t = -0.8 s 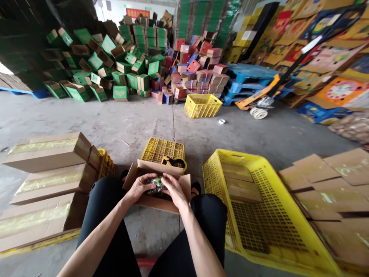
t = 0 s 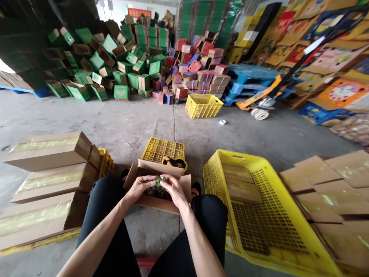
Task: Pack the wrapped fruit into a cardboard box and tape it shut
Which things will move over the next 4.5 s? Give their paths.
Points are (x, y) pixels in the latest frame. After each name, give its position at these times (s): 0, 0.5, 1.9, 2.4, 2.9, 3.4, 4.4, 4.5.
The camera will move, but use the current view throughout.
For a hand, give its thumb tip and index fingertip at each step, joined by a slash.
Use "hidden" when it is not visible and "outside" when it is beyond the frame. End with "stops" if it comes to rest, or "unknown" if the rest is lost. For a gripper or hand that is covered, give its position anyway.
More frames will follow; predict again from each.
plastic-wrapped green fruit: (159, 182) (158, 182) (158, 181) (156, 184) (152, 185) hidden hidden hidden
left hand: (156, 182)/(157, 177) (155, 180)/(157, 176) (152, 176)/(153, 177) (152, 175)/(152, 177) (149, 177)/(148, 178) (140, 182)/(146, 174) (150, 196)/(149, 184) (150, 196)/(149, 184)
right hand: (161, 180)/(160, 176) (163, 181)/(162, 174) (167, 182)/(166, 170) (164, 180)/(162, 176) (165, 178)/(165, 176) (168, 175)/(168, 174) (159, 192)/(153, 184) (160, 191)/(155, 184)

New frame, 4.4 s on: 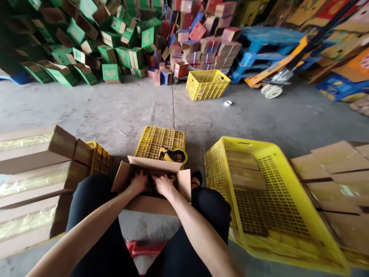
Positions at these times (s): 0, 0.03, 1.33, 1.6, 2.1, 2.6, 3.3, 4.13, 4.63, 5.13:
left hand: (148, 191)/(147, 178) (148, 190)/(147, 178) (152, 186)/(157, 175) (140, 180)/(145, 173) (122, 184)/(123, 172) (131, 192)/(134, 179) (132, 192)/(136, 183) (126, 184)/(129, 175) (125, 185)/(129, 184) (124, 192)/(125, 193)
right hand: (157, 187)/(150, 178) (158, 186)/(152, 178) (168, 184)/(166, 183) (178, 182)/(175, 174) unknown

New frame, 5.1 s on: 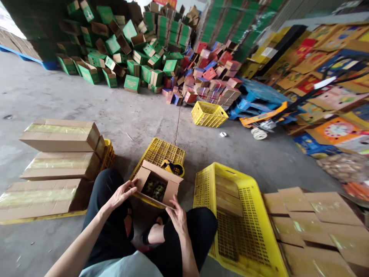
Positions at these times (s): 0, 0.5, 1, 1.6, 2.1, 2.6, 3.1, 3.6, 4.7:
right hand: (167, 207)/(169, 200) (166, 207)/(168, 201) (165, 205)/(167, 200) (172, 204)/(170, 201) (173, 201)/(170, 202) (173, 200)/(173, 199) (173, 198)/(174, 198) (173, 196)/(175, 196) (171, 195)/(173, 193)

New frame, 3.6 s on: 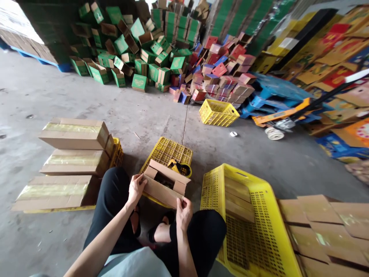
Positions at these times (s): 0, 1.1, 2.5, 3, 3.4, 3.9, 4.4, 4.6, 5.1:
left hand: (145, 179)/(145, 175) (146, 179)/(143, 174) (149, 179)/(145, 175) (149, 178)/(146, 174) (149, 179)/(146, 173) (148, 179)/(151, 160) stops
right hand: (180, 198)/(182, 198) (178, 196)/(180, 194) (176, 197)/(184, 189) (180, 195)/(187, 182) (180, 196)/(186, 183) (180, 195)/(186, 183) (191, 185)/(185, 185) (190, 182)/(183, 187) (187, 182)/(182, 189)

